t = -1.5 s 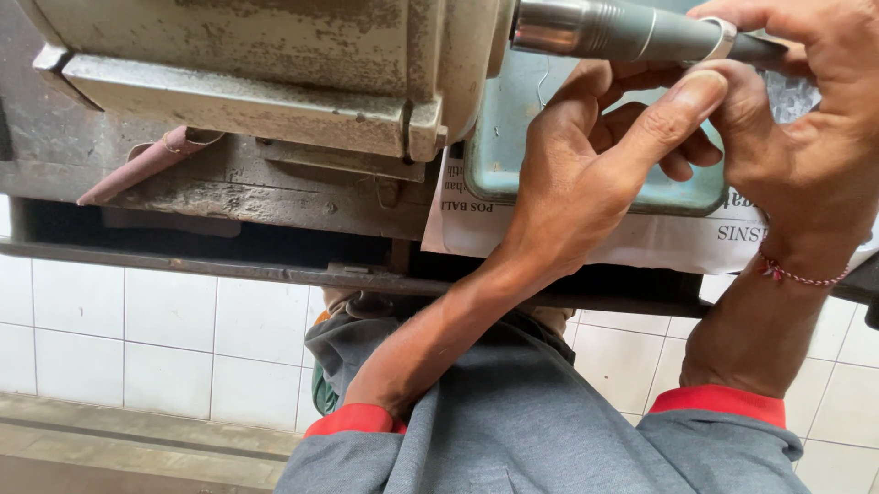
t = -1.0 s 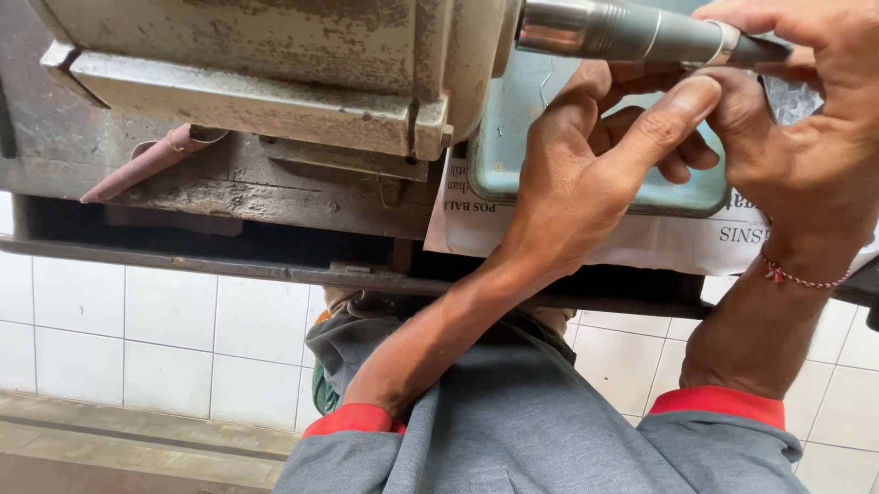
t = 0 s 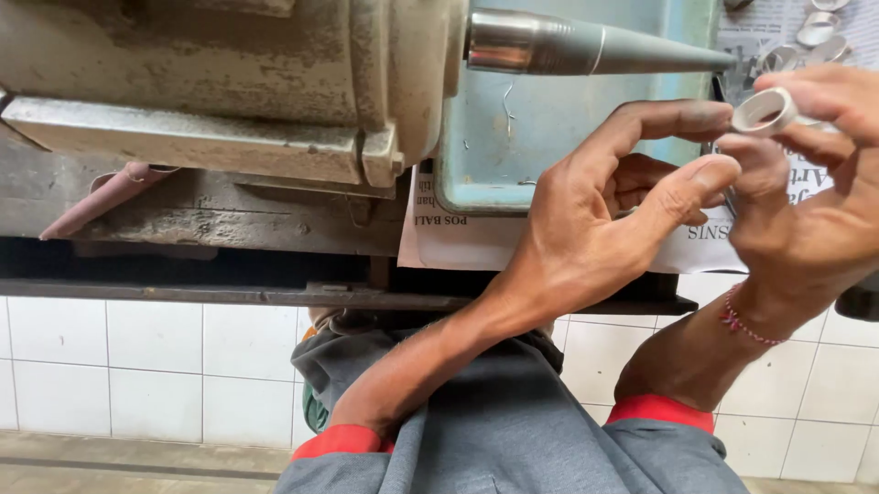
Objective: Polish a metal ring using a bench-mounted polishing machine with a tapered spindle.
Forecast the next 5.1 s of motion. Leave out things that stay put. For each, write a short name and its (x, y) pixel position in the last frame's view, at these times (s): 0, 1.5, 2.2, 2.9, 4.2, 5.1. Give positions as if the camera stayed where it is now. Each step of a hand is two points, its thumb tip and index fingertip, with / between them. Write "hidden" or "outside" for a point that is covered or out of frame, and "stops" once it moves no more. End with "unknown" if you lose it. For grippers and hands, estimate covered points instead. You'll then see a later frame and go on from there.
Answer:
silver metal ring: (764, 111) (728, 130) (715, 142) (734, 108) (685, 56) (686, 53)
left hand: (723, 176)/(722, 125) (710, 173)/(723, 125) (674, 167)/(707, 100) (679, 159)/(684, 103) (667, 169)/(665, 140) (662, 142)/(666, 83)
right hand: (750, 123)/(787, 97) (777, 136)/(750, 133) (752, 152)/(766, 134) (727, 118)/(765, 85) (657, 72)/(706, 29) (675, 66)/(714, 28)

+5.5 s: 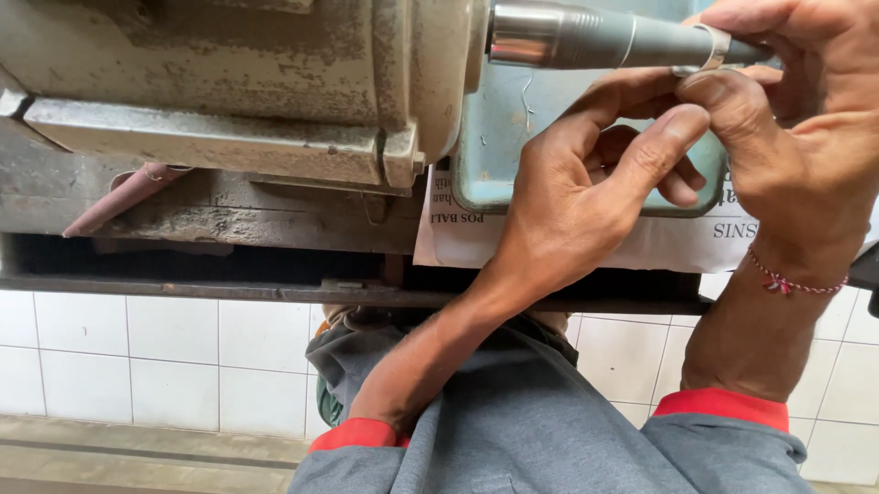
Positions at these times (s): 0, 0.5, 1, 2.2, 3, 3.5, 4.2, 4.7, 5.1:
left hand: (689, 119)/(697, 91) (692, 110)/(697, 74) (694, 109)/(695, 73) (696, 106)/(696, 70) (691, 105)/(681, 73) (693, 102)/(687, 67) (696, 104)/(694, 64) (694, 104)/(691, 68) (695, 105)/(689, 70)
right hand: (700, 60)/(744, 20) (714, 55)/(738, 23) (705, 54)/(725, 22) (708, 50)/(730, 18) (711, 53)/(724, 19) (707, 47)/(722, 22) (712, 48)/(723, 21) (710, 52)/(718, 23) (714, 46)/(722, 22)

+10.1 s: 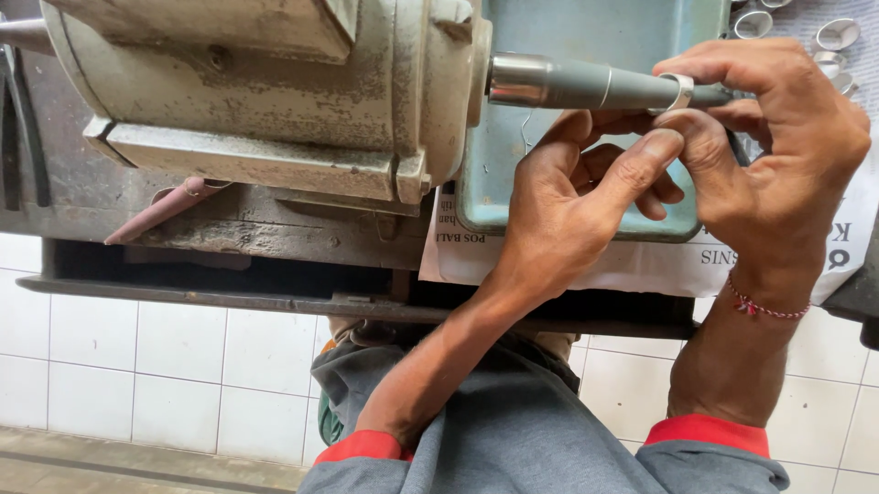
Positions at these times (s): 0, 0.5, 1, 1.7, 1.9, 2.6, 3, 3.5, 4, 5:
silver metal ring: (677, 93) (678, 94) (678, 93) (678, 94) (678, 93) (680, 92) (768, 89) (715, 160) (688, 155) (707, 147)
left hand: (663, 140)/(664, 109) (663, 139)/(663, 108) (665, 138)/(664, 109) (665, 140)/(666, 107) (666, 139)/(665, 107) (668, 138)/(668, 106) (691, 172)/(695, 128) (683, 182)/(692, 155) (650, 159)/(680, 141) (669, 166)/(692, 161)
right hand: (680, 98)/(684, 66) (675, 97)/(685, 64) (684, 96)/(687, 71) (686, 96)/(684, 75) (684, 95)/(683, 72) (685, 93)/(684, 71) (763, 99)/(777, 82) (711, 179)/(758, 149) (714, 164)/(751, 149) (745, 148)/(754, 125)

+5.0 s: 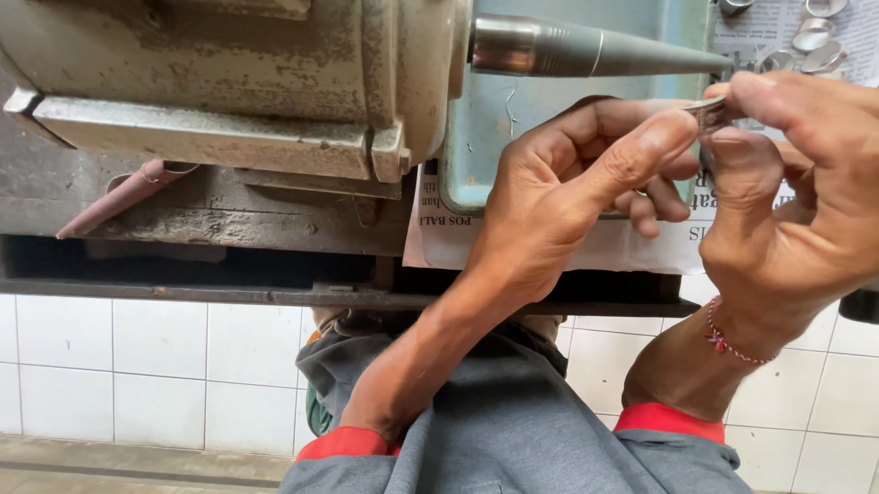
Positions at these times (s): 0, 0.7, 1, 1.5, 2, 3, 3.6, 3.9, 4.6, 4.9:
silver metal ring: (709, 114) (710, 122) (710, 117) (706, 118) (697, 128) (743, 76) (701, 61) (682, 60) (673, 61) (673, 62)
left hand: (670, 135)/(691, 130) (672, 139)/(692, 140) (671, 136)/(690, 141) (672, 133)/(687, 124) (669, 148)/(680, 107) (656, 129)/(677, 106) (660, 137)/(667, 95) (655, 126)/(667, 91) (645, 119)/(661, 89) (648, 119)/(662, 90)
right hand: (748, 114)/(757, 90) (762, 130)/(761, 106) (757, 126)/(756, 105) (752, 130)/(753, 99) (709, 148)/(735, 103) (747, 85)/(784, 58) (695, 67)/(712, 41) (693, 68)/(713, 35) (679, 70)/(698, 36) (678, 71)/(697, 37)

